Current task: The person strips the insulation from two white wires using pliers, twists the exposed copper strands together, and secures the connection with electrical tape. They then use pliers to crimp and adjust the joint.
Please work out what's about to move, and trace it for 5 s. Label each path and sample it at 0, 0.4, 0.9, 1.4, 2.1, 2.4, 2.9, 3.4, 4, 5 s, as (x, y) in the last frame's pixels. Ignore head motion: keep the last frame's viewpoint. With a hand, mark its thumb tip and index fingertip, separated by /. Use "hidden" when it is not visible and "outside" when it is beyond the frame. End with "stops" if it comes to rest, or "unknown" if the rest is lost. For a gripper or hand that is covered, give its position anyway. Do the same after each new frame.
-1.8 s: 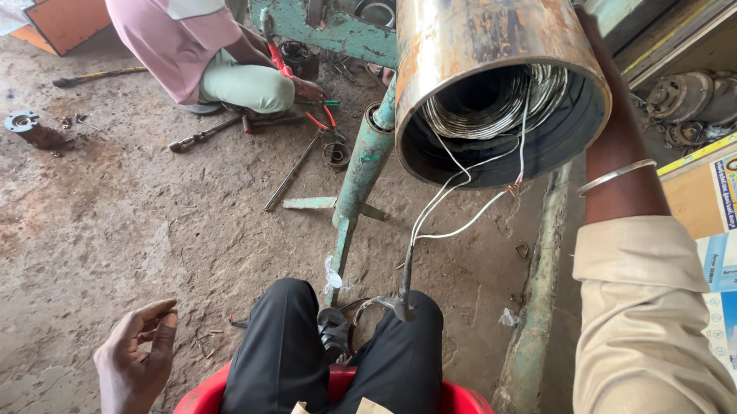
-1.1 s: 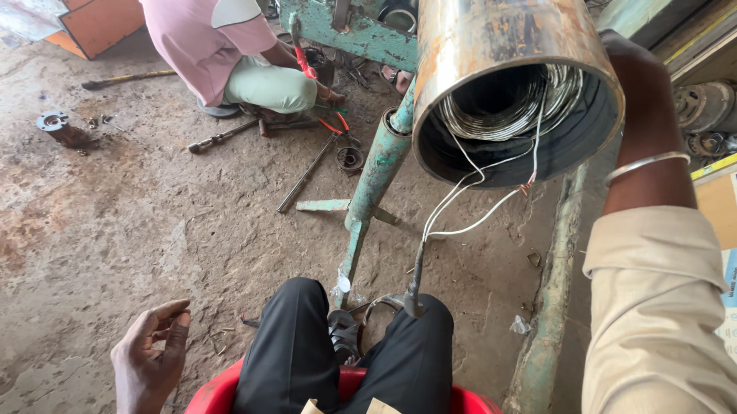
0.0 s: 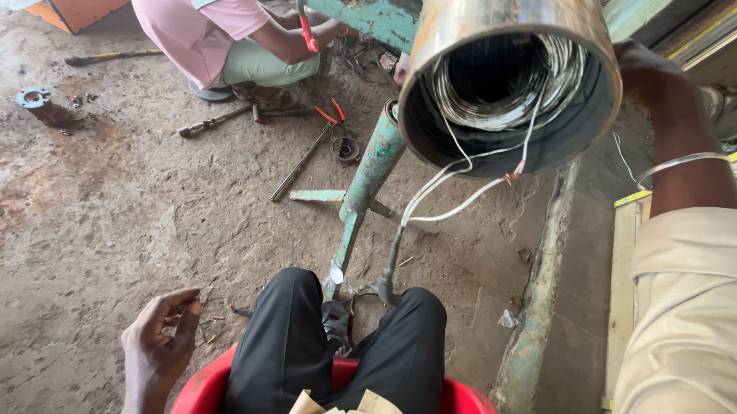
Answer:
pliers with red and black-taped handles: hidden (625, 50) outside (579, 290) (455, 216) (455, 205) (456, 205) (458, 205) (453, 208) (491, 260)
white wires with twisted copper joint: (509, 178) (509, 178) (509, 178) (513, 179) (513, 177) (511, 171) (528, 172) (532, 172) (530, 168) (517, 172)
left hand: (195, 302)/(190, 288) (186, 309)/(180, 296) (264, 269)/(259, 251) (495, 192)/(508, 143) (484, 197)/(491, 179) (478, 193)/(491, 177) (503, 199)/(503, 185) (502, 183)/(506, 174) (492, 174)/(498, 167) (471, 204)/(483, 183)
right hand: (583, 100)/(586, 74) (619, 63)/(653, 51) (678, 234)/(670, 226) (527, 341)/(528, 325) (432, 227)/(445, 196) (430, 208)/(433, 182) (428, 227)/(424, 199) (417, 224)/(413, 214) (416, 235)/(430, 194) (477, 313)/(471, 289)

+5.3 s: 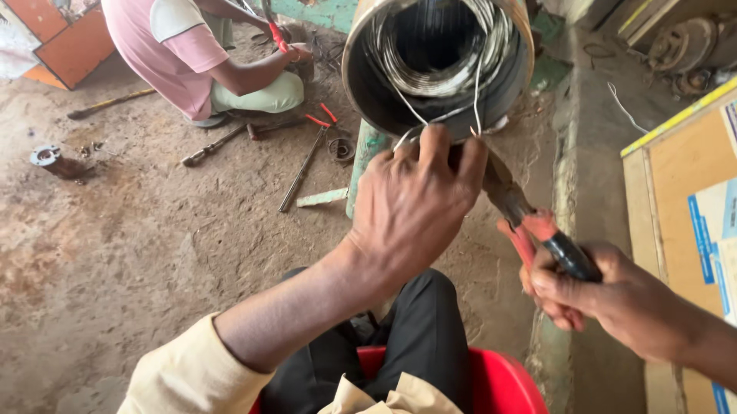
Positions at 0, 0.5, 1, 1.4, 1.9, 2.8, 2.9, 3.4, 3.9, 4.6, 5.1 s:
pliers with red and black-taped handles: (530, 222) (420, 228) (411, 193) (419, 186) (430, 177) (536, 212) (565, 200) (591, 143) (585, 145) (598, 141) (631, 125)
white wires with twisted copper joint: (476, 135) (466, 133) (480, 133) (491, 136) (488, 138) (473, 139) (475, 140) (471, 149) (479, 144) (474, 153) (485, 135)
left hand: (453, 171)/(463, 146) (446, 157)/(436, 139) (463, 152)/(450, 147) (476, 157)/(459, 146) (472, 160)/(455, 153) (448, 172)/(453, 164) (449, 172)/(460, 161) (463, 164)/(473, 173) (467, 165)/(484, 164) (459, 173)/(485, 157) (464, 173)/(485, 148)
right hand: (537, 278)/(533, 283) (397, 256)/(400, 253) (359, 245)/(375, 249) (360, 240)/(364, 211) (371, 236)/(383, 233) (537, 246)/(541, 228) (573, 238)/(571, 213) (679, 185)/(650, 136) (645, 188)/(715, 166) (736, 155)/(724, 112) outside

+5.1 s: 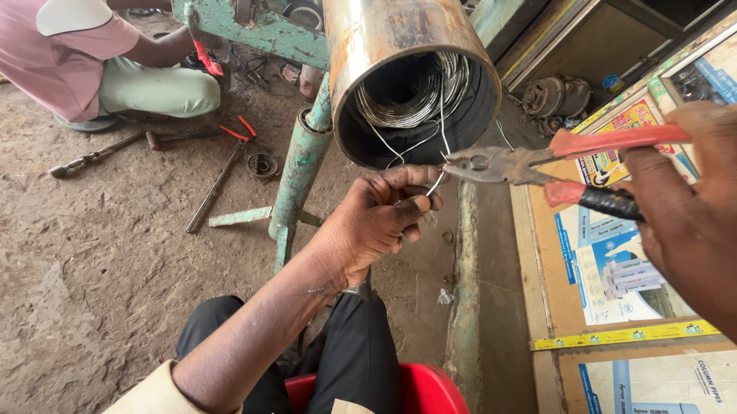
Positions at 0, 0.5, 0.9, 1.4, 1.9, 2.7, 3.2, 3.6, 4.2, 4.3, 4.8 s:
pliers with red and black-taped handles: (555, 169) (546, 174) (537, 178) (480, 262) (423, 189) (418, 235) (436, 249) (393, 232) (396, 197) (393, 197) (458, 226)
left hand: (429, 202)/(443, 180) (430, 202)/(441, 183) (427, 197)/(432, 200) (424, 212)/(420, 195) (432, 205)/(424, 192) (421, 199)/(420, 191) (424, 201)/(419, 187) (421, 206)/(415, 189) (427, 213)/(427, 193) (424, 210)/(421, 189) (416, 204)/(421, 198)
right hand: (639, 189)/(626, 138) (638, 185)/(652, 172) (635, 221)/(649, 208) (477, 281)/(467, 262) (372, 242)/(383, 197) (391, 263)/(388, 264) (426, 280)/(413, 265) (371, 277)/(371, 247) (348, 235)/(352, 193) (351, 238)/(353, 199) (455, 262)/(453, 239)

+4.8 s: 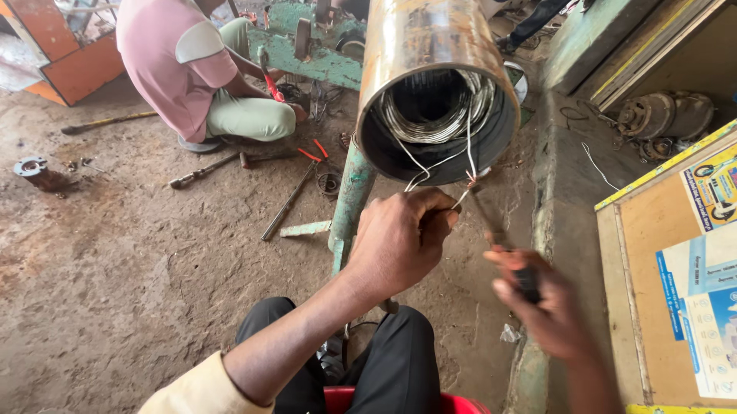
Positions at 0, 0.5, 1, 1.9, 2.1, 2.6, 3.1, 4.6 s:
pliers with red and black-taped handles: (502, 246) (558, 254) (584, 268) (550, 290) (470, 281) (433, 258) (436, 258) (460, 289)
white wires with twisted copper joint: (471, 184) (471, 184) (476, 186) (467, 182) (457, 182) (455, 186) (457, 183) (449, 189)
left hand: (445, 218)/(451, 212) (448, 219)/(453, 212) (452, 232)/(459, 213) (439, 233)/(444, 217) (439, 222)/(432, 209) (432, 222)/(425, 215) (437, 219)/(437, 203) (425, 215)/(427, 204)
right hand: (498, 284)/(497, 259) (570, 301)/(562, 266) (606, 319)/(611, 307) (553, 341)/(533, 315) (469, 325)/(451, 299) (419, 298)/(424, 266) (421, 295)/(413, 287) (481, 335)/(447, 332)

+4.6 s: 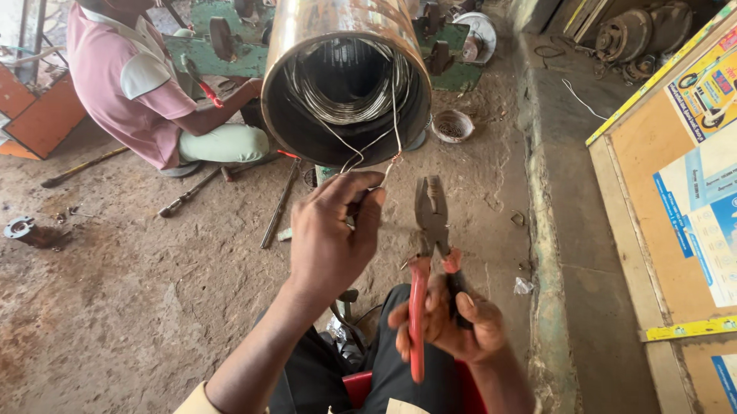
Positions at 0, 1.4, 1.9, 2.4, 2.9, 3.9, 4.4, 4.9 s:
pliers with red and black-taped handles: (435, 255) (392, 248) (394, 250) (408, 272) (389, 216) (388, 184) (437, 212) (460, 199)
white wires with twisted copper joint: (396, 159) (395, 156) (396, 157) (395, 156) (400, 154) (400, 145) (403, 144) (393, 143)
right hand: (464, 296)/(429, 301) (420, 287)/(405, 312) (420, 291)/(397, 313) (421, 315)/(386, 305) (368, 236)/(362, 223) (344, 234)/(330, 220) (432, 249)/(422, 222) (462, 239)/(458, 227)

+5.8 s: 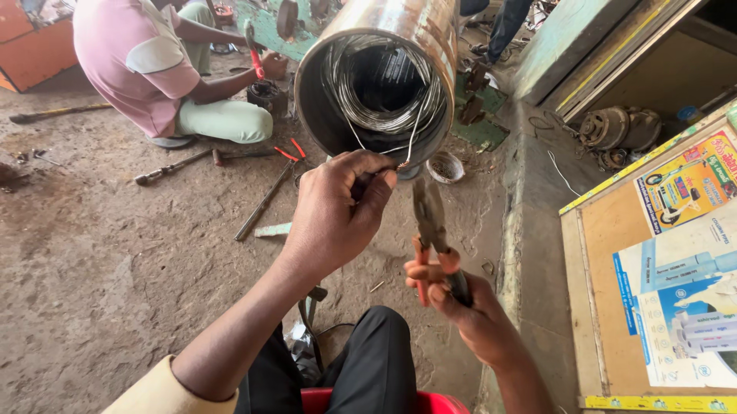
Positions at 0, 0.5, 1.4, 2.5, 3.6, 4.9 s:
pliers with red and black-taped handles: (435, 248) (417, 239) (401, 248) (532, 229) (416, 225) (480, 196)
white wires with twisted copper joint: (403, 164) (404, 165) (401, 161) (392, 171) (395, 157) (392, 154)
left hand: (389, 176)/(387, 170) (389, 175)/(388, 173) (383, 175)/(382, 172) (388, 183)/(380, 179) (374, 173)/(374, 174) (371, 169)/(372, 164)
right hand: (432, 291)/(416, 277) (424, 277)/(402, 281) (418, 283)/(405, 311) (561, 270)/(551, 247) (406, 256)/(404, 248) (485, 237)/(498, 211)

